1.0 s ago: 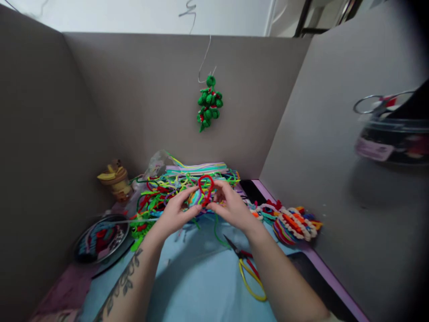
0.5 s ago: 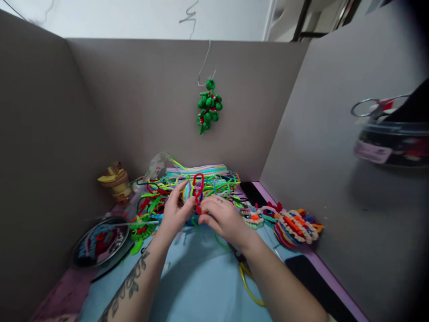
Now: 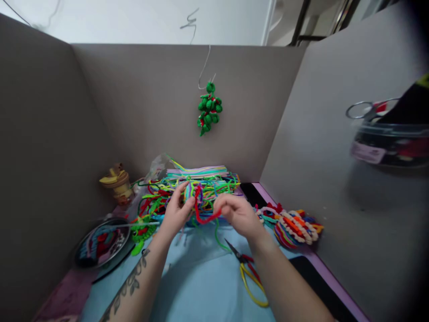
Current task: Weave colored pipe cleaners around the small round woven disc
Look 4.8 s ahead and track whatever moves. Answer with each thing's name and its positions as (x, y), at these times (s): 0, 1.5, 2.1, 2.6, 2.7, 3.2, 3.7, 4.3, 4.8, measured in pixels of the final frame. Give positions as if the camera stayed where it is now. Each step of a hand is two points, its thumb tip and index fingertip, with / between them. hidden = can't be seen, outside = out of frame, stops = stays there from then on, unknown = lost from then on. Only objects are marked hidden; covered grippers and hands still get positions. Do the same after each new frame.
multicolored woven pipe cleaner disc: (192, 192) (207, 206) (199, 202) (211, 210) (207, 205) (202, 205) (199, 206) (207, 230) (198, 220)
red pipe cleaner: (203, 220) (222, 202) (198, 187) (219, 173) (203, 173) (191, 179) (189, 192) (216, 215) (217, 210)
left hand: (193, 197)/(188, 183) (211, 216)/(210, 194) (203, 206)/(200, 189) (213, 222)/(215, 200) (210, 217)/(208, 192) (208, 217)/(203, 188) (206, 214)/(201, 192) (209, 240)/(213, 213) (202, 228)/(205, 204)
right hand: (221, 210)/(218, 219) (214, 207)/(213, 206) (211, 211)/(206, 207) (219, 194)/(221, 198) (215, 197)/(215, 196) (211, 204)/(213, 209) (212, 201)/(208, 202) (220, 202)/(210, 205) (219, 198)/(219, 195)

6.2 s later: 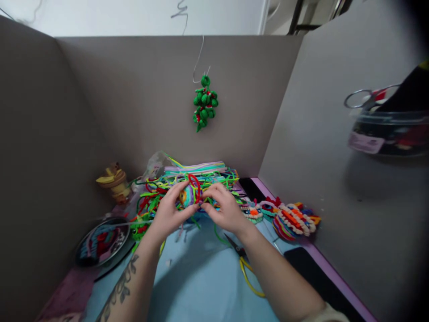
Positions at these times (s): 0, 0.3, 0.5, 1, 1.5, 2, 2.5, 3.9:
multicolored woven pipe cleaner disc: (190, 197) (192, 198) (192, 198) (187, 192) (196, 201) (197, 203) (199, 206) (204, 207)
red pipe cleaner: (197, 184) (202, 188) (203, 189) (195, 209) (209, 221) (218, 219) (222, 221) (212, 176)
left hand: (197, 204)/(190, 182) (198, 208)/(194, 185) (198, 209)/(195, 185) (189, 198)/(184, 180) (203, 210)/(198, 188) (204, 212)/(200, 190) (207, 217)/(204, 193) (211, 218)/(209, 194)
right hand: (204, 203)/(202, 200) (205, 204)/(203, 205) (208, 202)/(206, 205) (205, 225)/(206, 232) (205, 203)/(204, 195) (205, 204)/(202, 195) (206, 205)/(206, 203) (210, 191)/(211, 191)

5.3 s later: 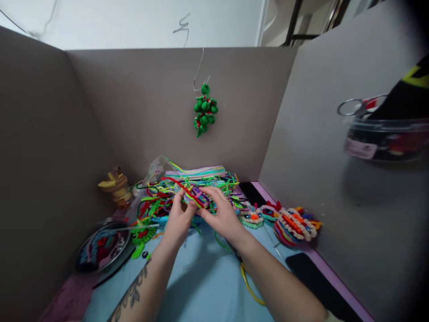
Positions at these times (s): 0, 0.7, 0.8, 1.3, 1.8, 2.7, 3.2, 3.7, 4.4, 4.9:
multicolored woven pipe cleaner disc: (196, 198) (198, 196) (196, 196) (197, 199) (200, 200) (204, 202) (202, 199) (194, 199) (205, 210) (201, 206)
red pipe cleaner: (184, 189) (179, 188) (178, 188) (185, 178) (192, 177) (196, 187) (187, 181) (207, 190) (216, 185) (206, 185)
left hand: (193, 199)/(189, 190) (188, 194)/(194, 189) (186, 194)/(194, 189) (197, 197)/(194, 185) (201, 202)/(197, 188) (205, 203)/(201, 194) (201, 202)/(197, 188) (199, 207)/(192, 185) (210, 220)/(212, 196) (209, 216)/(203, 192)
right hand: (201, 207)/(198, 190) (213, 205)/(207, 188) (216, 201)/(211, 189) (203, 202)/(202, 203) (207, 201)/(211, 194) (210, 206)/(207, 195) (208, 202)/(207, 195) (204, 207)/(202, 201) (210, 200)/(215, 203) (208, 209)/(206, 206)

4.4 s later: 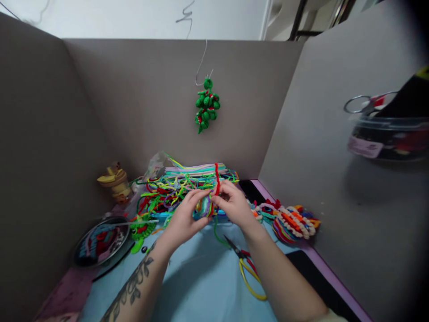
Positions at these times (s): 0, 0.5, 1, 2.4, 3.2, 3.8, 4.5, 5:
multicolored woven pipe cleaner disc: (205, 207) (202, 203) (200, 201) (200, 200) (200, 197) (202, 191) (196, 200) (203, 204)
red pipe cleaner: (217, 182) (207, 181) (218, 177) (182, 193) (183, 192) (191, 178) (204, 188) (214, 203)
left hand: (210, 216)/(212, 193) (209, 213)/(203, 189) (208, 208)/(203, 187) (198, 197)/(197, 203) (196, 197)/(191, 208) (202, 199)/(194, 182) (203, 208)/(198, 187) (207, 215)/(206, 193)
right hand: (210, 196)/(216, 200) (208, 206)/(206, 202) (205, 199)/(208, 199) (206, 204)/(209, 200) (202, 204)/(205, 205) (205, 195)/(206, 197) (218, 190)/(217, 186) (220, 193)/(210, 191)

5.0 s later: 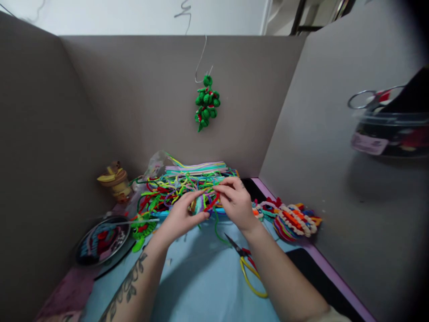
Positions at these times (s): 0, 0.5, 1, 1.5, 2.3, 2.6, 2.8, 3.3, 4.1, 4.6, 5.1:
multicolored woven pipe cleaner disc: (203, 203) (199, 200) (201, 201) (201, 201) (203, 205) (200, 204) (201, 203) (199, 197) (193, 189) (192, 189) (202, 197)
red pipe cleaner: (214, 201) (212, 204) (211, 206) (207, 200) (207, 204) (200, 200) (198, 198) (198, 192) (198, 200) (200, 201) (214, 212)
left hand: (208, 214)/(206, 192) (205, 208)/(202, 187) (206, 210)/(205, 189) (205, 207)/(201, 187) (209, 213)/(206, 192) (206, 208)/(203, 190) (204, 206)/(202, 189) (203, 201)/(202, 187) (197, 193)/(190, 179) (196, 193)/(187, 178) (210, 209)/(202, 184)
right hand: (221, 191)/(210, 189) (210, 197)/(208, 196) (212, 204)/(208, 207) (203, 217)/(202, 202) (209, 201)/(210, 201) (202, 218)/(203, 208) (201, 222)/(200, 206) (202, 208)/(200, 201) (200, 209)/(200, 204) (200, 216)/(201, 221) (210, 197)/(208, 198)

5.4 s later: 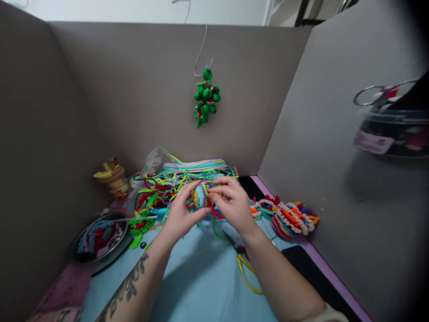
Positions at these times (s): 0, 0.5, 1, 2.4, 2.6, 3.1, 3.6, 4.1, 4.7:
red pipe cleaner: (215, 212) (215, 198) (204, 196) (187, 188) (184, 191) (187, 189) (197, 181) (200, 180) (203, 183)
left hand: (209, 209)/(201, 182) (207, 208)/(204, 184) (202, 204)/(198, 182) (192, 192)/(191, 201) (193, 193)/(193, 199) (194, 193)/(192, 188) (205, 203)/(197, 182) stops
right hand: (211, 192)/(207, 193) (212, 198)/(209, 204) (203, 203)/(206, 206) (202, 205)/(204, 207) (201, 207)/(204, 210) (202, 205)/(206, 208) (205, 195)/(210, 201) (207, 192)/(211, 199) (206, 192)/(208, 186)

